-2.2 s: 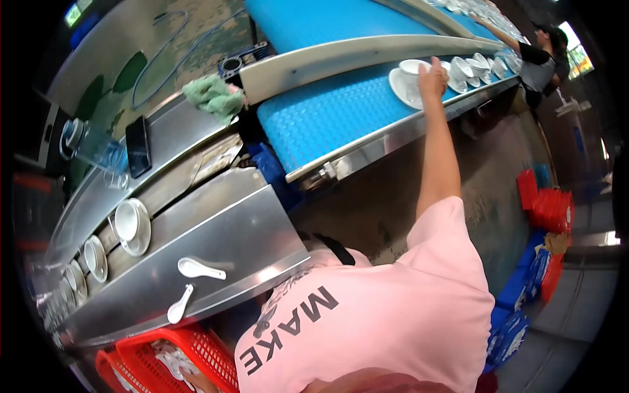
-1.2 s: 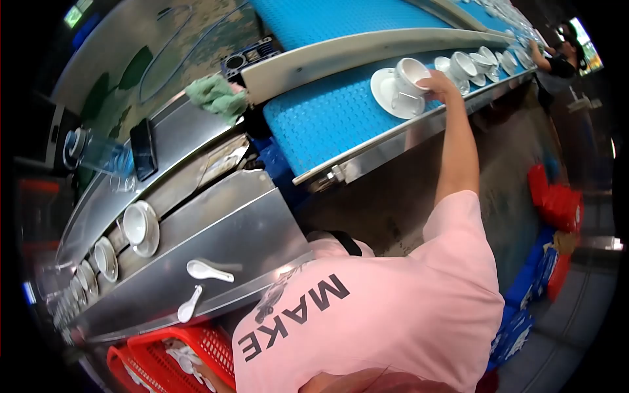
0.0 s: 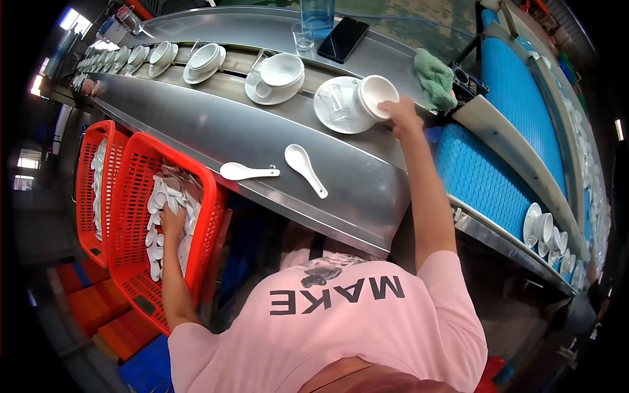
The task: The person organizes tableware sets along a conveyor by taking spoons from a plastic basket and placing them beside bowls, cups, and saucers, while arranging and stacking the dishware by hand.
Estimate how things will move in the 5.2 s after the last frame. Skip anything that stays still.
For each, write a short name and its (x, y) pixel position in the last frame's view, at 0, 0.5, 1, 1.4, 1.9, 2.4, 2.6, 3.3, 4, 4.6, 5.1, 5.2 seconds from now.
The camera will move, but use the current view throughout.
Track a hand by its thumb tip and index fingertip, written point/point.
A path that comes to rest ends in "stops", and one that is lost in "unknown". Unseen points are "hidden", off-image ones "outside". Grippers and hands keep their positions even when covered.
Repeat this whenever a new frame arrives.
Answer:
white tableware set with glass: (354, 103) (339, 98) stops
white tableware set with glass: (537, 226) (537, 226) (537, 226) (537, 226) (537, 226) (537, 226) (537, 226) (490, 180) (469, 168) (391, 126) (371, 109) (371, 109)
white tableware set with glass: hidden (558, 245) (558, 245) (558, 245) (558, 245) (558, 245) (558, 245) (558, 245) (558, 245) (558, 245) (558, 245) (491, 177)
bunch of white spoons: hidden hidden hidden hidden hidden hidden hidden (133, 196) (239, 141) (250, 140) (246, 151) (246, 151)
white ceramic spoon: hidden hidden hidden hidden hidden hidden hidden hidden hidden (260, 136) (250, 130) (227, 108)
right hand: (381, 104)/(379, 93) (452, 150)/(454, 141) (513, 214)/(519, 209) (498, 222)/(498, 217) (375, 212)/(374, 197) (371, 206)/(380, 190) (412, 230)/(407, 220) (511, 191)/(511, 197) (487, 185)/(492, 176) (420, 128)/(417, 116) (523, 176)/(535, 177) (514, 199)/(523, 200)

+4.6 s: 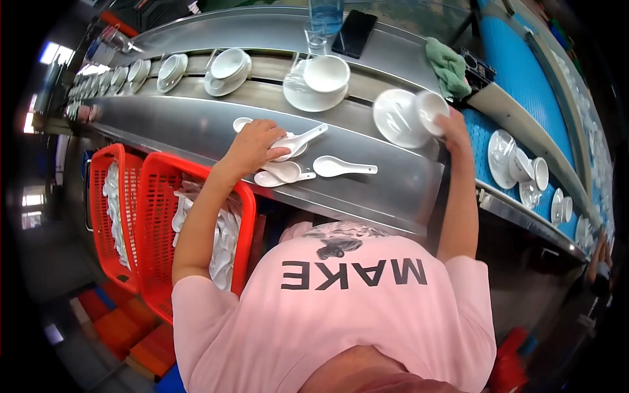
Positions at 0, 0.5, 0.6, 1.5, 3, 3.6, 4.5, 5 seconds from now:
white tableware set with glass: (410, 117) (195, 49) stops
white tableware set with glass: (510, 160) (510, 160) (500, 154) (417, 113) (245, 58) stops
white tableware set with glass: (534, 183) (534, 183) (534, 183) (534, 183) (423, 113) (314, 67) stops
white tableware set with glass: (560, 207) (560, 207) (560, 207) (560, 207) (560, 207) (520, 175) (433, 119) (413, 115)
white ceramic spoon: (300, 140) (287, 135) (258, 115) hidden hidden hidden hidden hidden
white ceramic spoon: hidden hidden (262, 134) (267, 134) (326, 87) hidden hidden hidden
white ceramic spoon: hidden hidden hidden hidden (274, 147) (273, 149) (254, 90) hidden
left hand: (284, 152)/(282, 135) (270, 126)/(268, 124) (245, 109)/(242, 110) (258, 130)/(257, 127) (320, 91)/(321, 80) (264, 153)/(261, 146) (251, 103)/(245, 101) (293, 102)/(289, 97)
right hand: (437, 118)/(433, 106) (528, 152)/(538, 152) (522, 172)/(529, 172) (440, 112)/(438, 99) (434, 108)/(444, 91) (532, 178)/(534, 179) (454, 121)/(456, 109) (439, 114)/(436, 102)

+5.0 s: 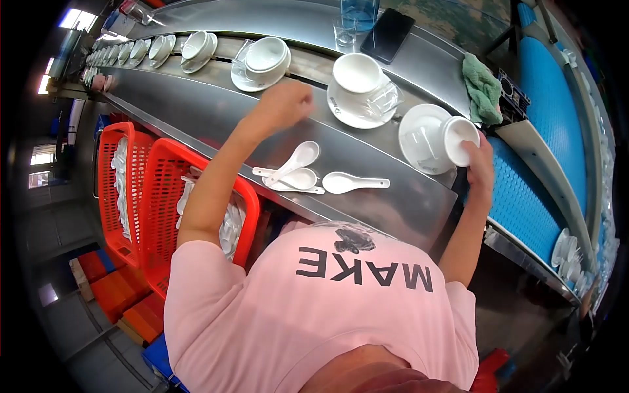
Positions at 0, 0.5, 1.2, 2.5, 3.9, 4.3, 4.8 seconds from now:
white tableware set with glass: (437, 140) (413, 125) (268, 63) stops
white tableware set with glass: (564, 250) (564, 250) (564, 250) (496, 194) (210, 60) stops
white tableware set with glass: hidden hidden hidden (558, 253) (530, 219) (489, 170) (289, 79)
white ceramic spoon: (285, 186) (285, 186) (285, 186) (285, 186) (285, 186) (292, 186) (310, 185)
white ceramic spoon: (298, 159) (283, 107) hidden hidden hidden hidden hidden
white ceramic spoon: (294, 178) (294, 178) (294, 178) (299, 171) (323, 109) hidden hidden
left hand: (307, 107)/(304, 101) (270, 107)/(278, 93) (349, 179)/(355, 164) (310, 180)/(311, 165) (325, 122)/(324, 124) (294, 176)/(292, 159) (298, 181)/(298, 171)
right hand: (465, 143)/(465, 127) (441, 120)/(443, 111) (526, 201)/(528, 194) (487, 158)/(482, 140) (534, 218)/(541, 207) (479, 134)/(477, 114) (481, 123)/(483, 114)

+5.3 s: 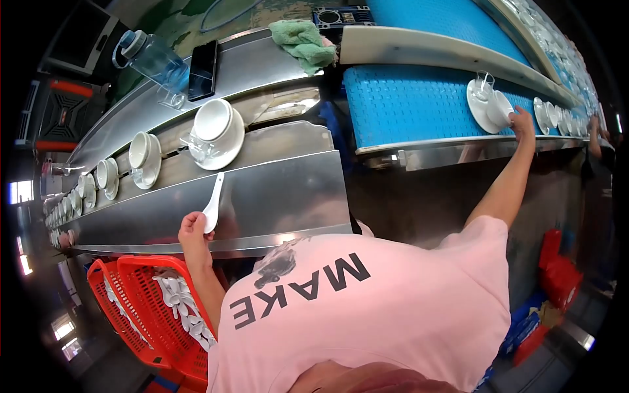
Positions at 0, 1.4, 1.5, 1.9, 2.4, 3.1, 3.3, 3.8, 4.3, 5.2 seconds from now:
white tableware set with glass: (490, 104) (227, 134) (177, 142) stops
white tableware set with glass: hidden hidden hidden hidden hidden (489, 124) (489, 124) (489, 124) (489, 124) (450, 120)
white ceramic spoon: hidden hidden hidden (146, 284) (193, 235) (184, 186) (182, 175) hidden hidden hidden
left hand: (201, 214)/(202, 213) (195, 286)/(171, 276) (192, 287)/(178, 281) (156, 291)/(152, 289) (190, 235)/(190, 226) (177, 192)/(176, 197) (178, 175)/(181, 177) (148, 305)/(145, 302) (165, 180)/(165, 178) (124, 277)/(121, 274)
right hand: (512, 112)/(513, 108) (225, 113)/(225, 105) (238, 107)/(235, 98) (357, 203)/(353, 206) (331, 187)/(334, 180) (429, 117)/(428, 105) (415, 117)/(414, 108) (414, 121)/(411, 111) (416, 120)/(414, 110) (463, 106)/(472, 98)

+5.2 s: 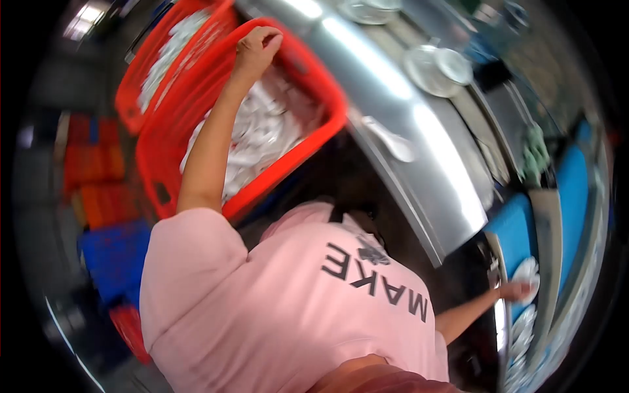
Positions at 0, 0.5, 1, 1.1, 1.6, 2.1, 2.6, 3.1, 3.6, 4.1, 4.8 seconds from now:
white tableware set with glass: (526, 280) (520, 272) (508, 187) (500, 166) (438, 69) stops
white tableware set with glass: hidden hidden (530, 308) (530, 308) (530, 308) (530, 308) (526, 283) (526, 283) (525, 283) (526, 281) (525, 277)
bunch of white spoons: hidden hidden hidden hidden hidden hidden (336, 66) (418, 177) (417, 171) stops
bunch of white spoons: hidden hidden hidden hidden hidden hidden hidden hidden hidden (285, 103) (291, 137)
left hand: (280, 38)/(278, 31) (243, 122)/(238, 119) (259, 113)/(252, 100) (267, 127)/(258, 106) (285, 131)/(264, 107) (266, 111)/(257, 95) (365, 90)/(388, 58) (409, 183)/(435, 161) (270, 107)/(279, 96) (294, 114)/(279, 105) (293, 144)/(294, 121)
right hand: (531, 282)/(535, 285) (525, 283)/(526, 284) (518, 203)/(525, 194) (515, 180)/(520, 170) (523, 208)/(526, 202) (523, 286)/(533, 288) (527, 270)/(543, 273) (529, 268)/(540, 274) (527, 266)/(540, 272) stops

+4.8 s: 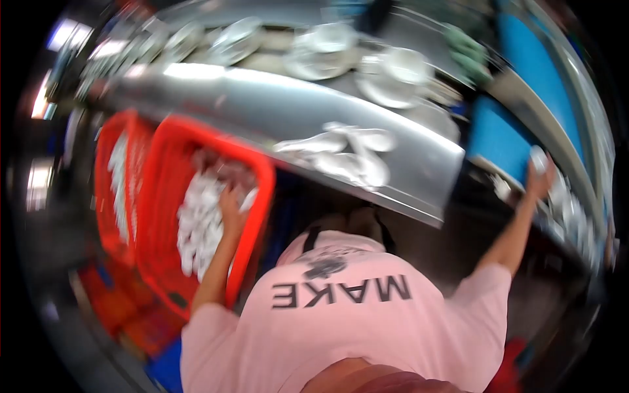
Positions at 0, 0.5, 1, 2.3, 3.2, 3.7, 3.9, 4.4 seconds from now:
white tableware set with glass: (541, 169) (544, 178) (537, 173) (516, 151) (471, 115) (408, 75) stops
white tableware set with glass: (579, 214) (579, 214) (579, 214) (579, 214) (579, 214) (579, 214) (515, 152) (503, 142)
bunch of white spoons: (244, 197) hidden hidden (209, 99) (275, 123) stops
white ceramic spoon: hidden hidden hidden hidden (297, 80) (282, 66) (291, 62) (277, 52)
left hand: (250, 202)/(237, 184) (243, 188)/(234, 179) (241, 185)/(231, 176) (219, 118)/(213, 98) (288, 86)/(290, 71) (283, 68)/(289, 59) (284, 72)/(287, 61) (266, 58)/(271, 48)
right hand: (533, 159)/(547, 153) (539, 165)/(555, 163) (416, 178)/(417, 167) (527, 164)/(535, 163) (497, 133)/(500, 121) (510, 115)/(516, 105) (530, 164)/(540, 163) (513, 156)/(519, 153)

